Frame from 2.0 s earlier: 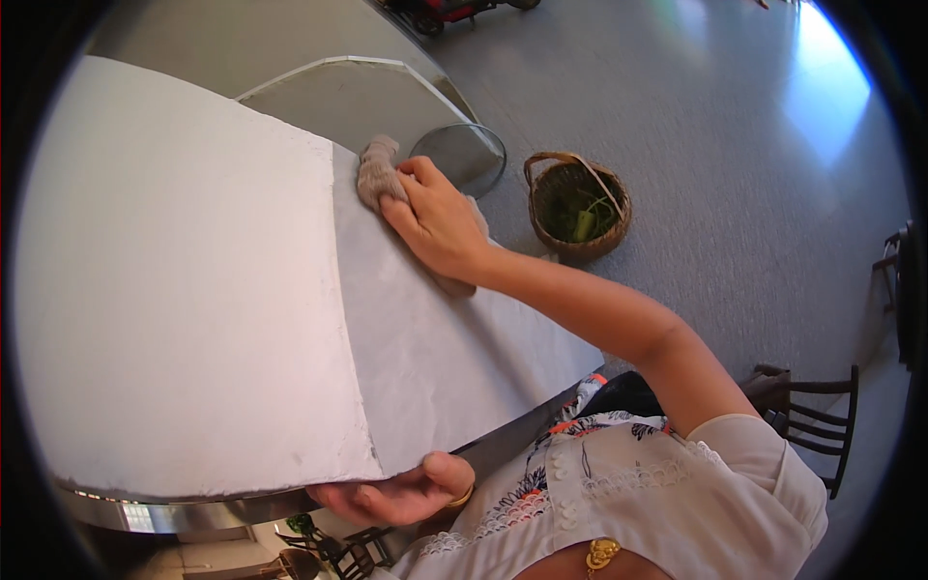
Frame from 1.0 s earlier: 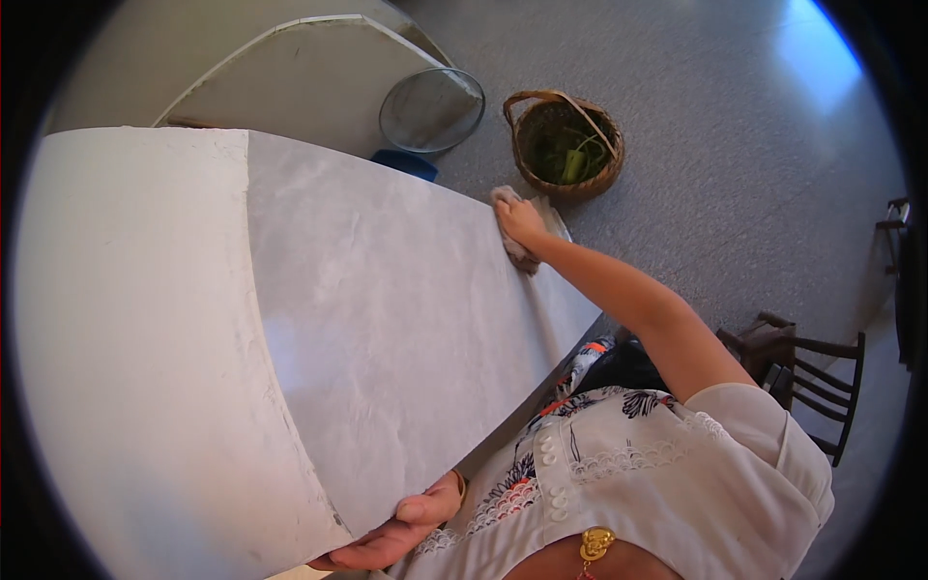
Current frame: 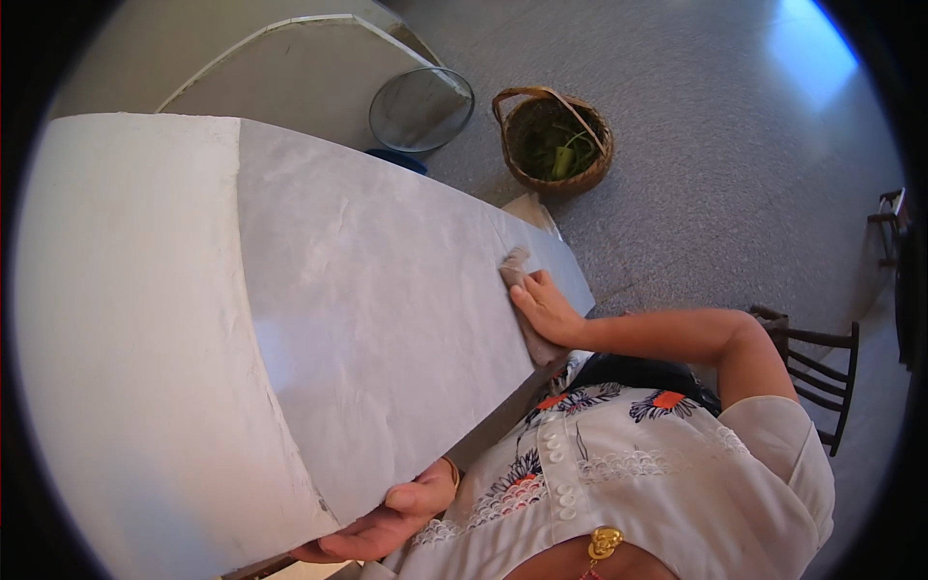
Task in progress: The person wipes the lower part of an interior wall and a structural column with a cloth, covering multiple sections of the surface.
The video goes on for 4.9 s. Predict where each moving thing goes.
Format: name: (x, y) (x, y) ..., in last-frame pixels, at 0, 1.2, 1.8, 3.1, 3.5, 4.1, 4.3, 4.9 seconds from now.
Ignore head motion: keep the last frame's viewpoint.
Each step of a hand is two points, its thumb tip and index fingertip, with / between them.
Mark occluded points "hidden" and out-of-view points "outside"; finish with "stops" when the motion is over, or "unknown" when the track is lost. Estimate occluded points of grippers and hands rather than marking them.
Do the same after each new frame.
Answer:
gray-brown cloth: (531, 307) (439, 391) (379, 407) (371, 264) (463, 203) (505, 234) (529, 253) (519, 217)
left hand: (389, 496)/(295, 540) (396, 470)/(313, 497) (389, 494)/(312, 499) (382, 496)/(302, 527) (396, 521)/(304, 552) unknown
right hand: (510, 290)/(509, 280) (470, 424)/(431, 392) (429, 439)/(374, 412) (377, 303)/(366, 257) (446, 181)/(450, 173) (475, 206)/(482, 201) (510, 226)/(518, 215) (510, 208)/(516, 207)

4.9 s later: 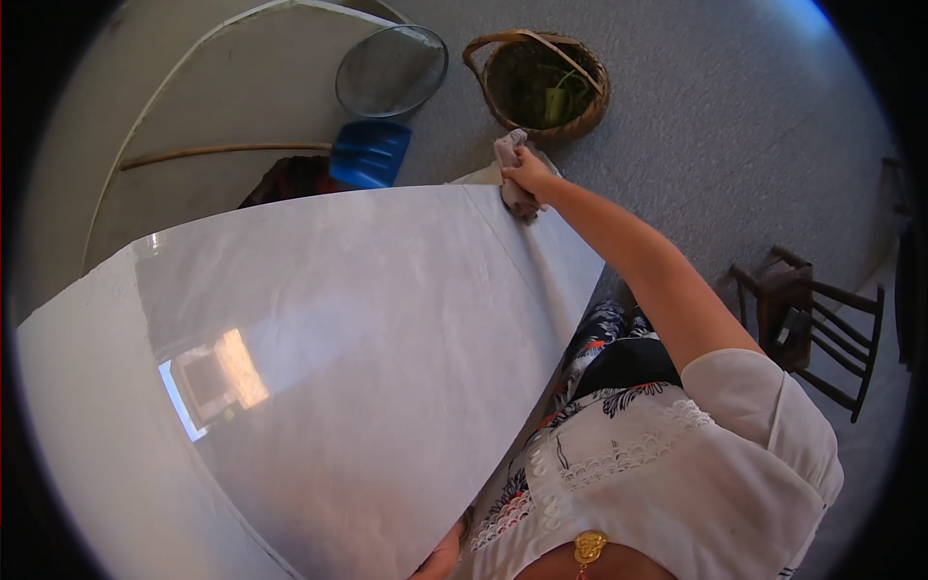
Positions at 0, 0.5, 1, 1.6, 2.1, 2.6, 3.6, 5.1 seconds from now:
gray-brown cloth: (516, 177) (568, 267) (559, 248) (497, 356) (535, 250) (479, 214) (326, 198) (251, 318)
right hand: (505, 169)/(512, 165) (565, 262)/(565, 256) (554, 245)/(552, 241) (510, 380)/(494, 354) (537, 258)/(529, 246) (479, 228)/(471, 215) (330, 226)/(310, 198) (291, 350)/(270, 326)

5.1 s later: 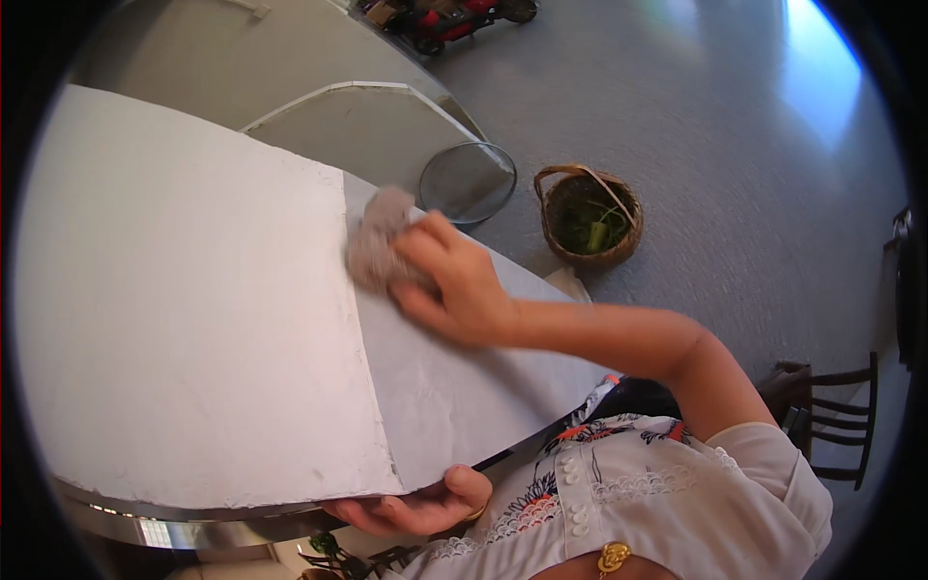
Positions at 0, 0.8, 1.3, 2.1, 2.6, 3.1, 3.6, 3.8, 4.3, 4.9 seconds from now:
gray-brown cloth: (389, 249) (422, 368) (548, 321) (553, 341) (487, 294) (673, 409) outside outside outside hidden
left hand: (443, 476)/(369, 501) (433, 489)/(344, 503) (432, 483)/(347, 502) (454, 452)/(371, 465) (440, 427)/(364, 408) (438, 454)/(369, 439) outside/(721, 569) outside outside unknown
right hand: (400, 287)/(402, 257) (458, 406)/(436, 377) (539, 316)/(544, 308) (545, 339)/(538, 325) (482, 309)/(474, 276) (677, 399)/(684, 384) outside unknown

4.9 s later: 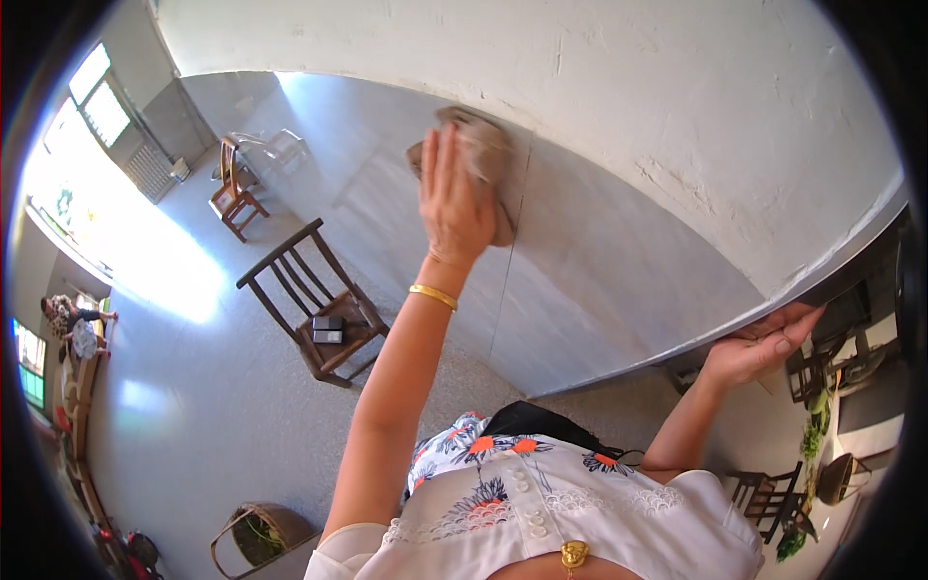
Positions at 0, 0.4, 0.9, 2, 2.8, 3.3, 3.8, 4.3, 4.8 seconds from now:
gray-brown cloth: (471, 167) (502, 174) (674, 299) (537, 268) (416, 254) (525, 328) (612, 346) (657, 266) (445, 171)
left hand: (477, 174)/(466, 136) (519, 181)/(476, 139) (690, 334)/(721, 325) (549, 274)/(528, 246) (407, 243)/(402, 241) (510, 319)/(521, 317) (601, 342)/(618, 337) (651, 233)/(695, 255) (428, 147)/(428, 137)
right hand: (790, 342)/(818, 299) (784, 337)/(819, 295) (793, 350)/(819, 293) (785, 322)/(821, 300) (789, 326)/(835, 307) (797, 320)/(836, 302) (780, 313)/(825, 300) (774, 306)/(821, 294) (764, 306)/(811, 297)

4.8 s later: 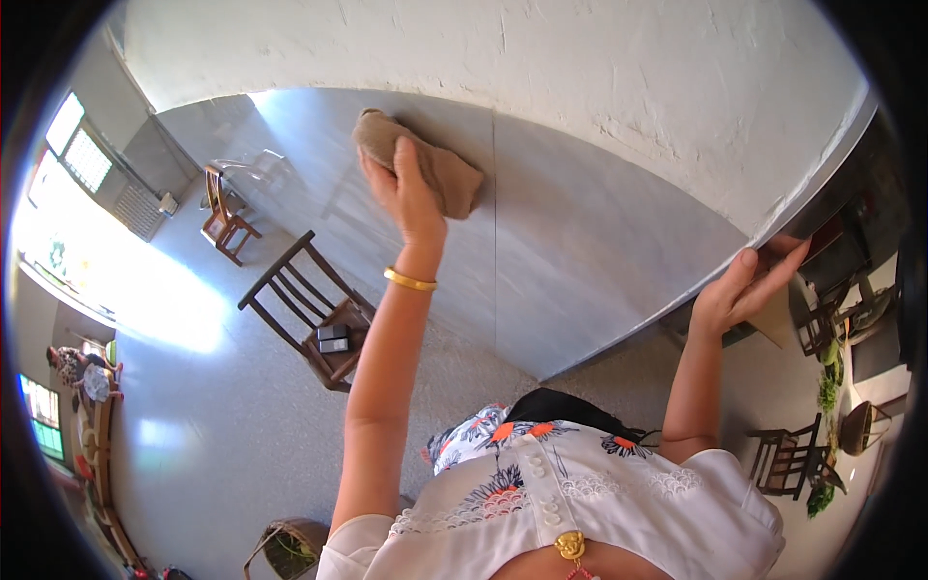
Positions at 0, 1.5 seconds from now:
gray-brown cloth: (420, 164) (448, 184)
left hand: (401, 144)/(401, 135) (444, 179)/(413, 166)
right hand: (752, 250)/(800, 236) (771, 277)/(796, 238)

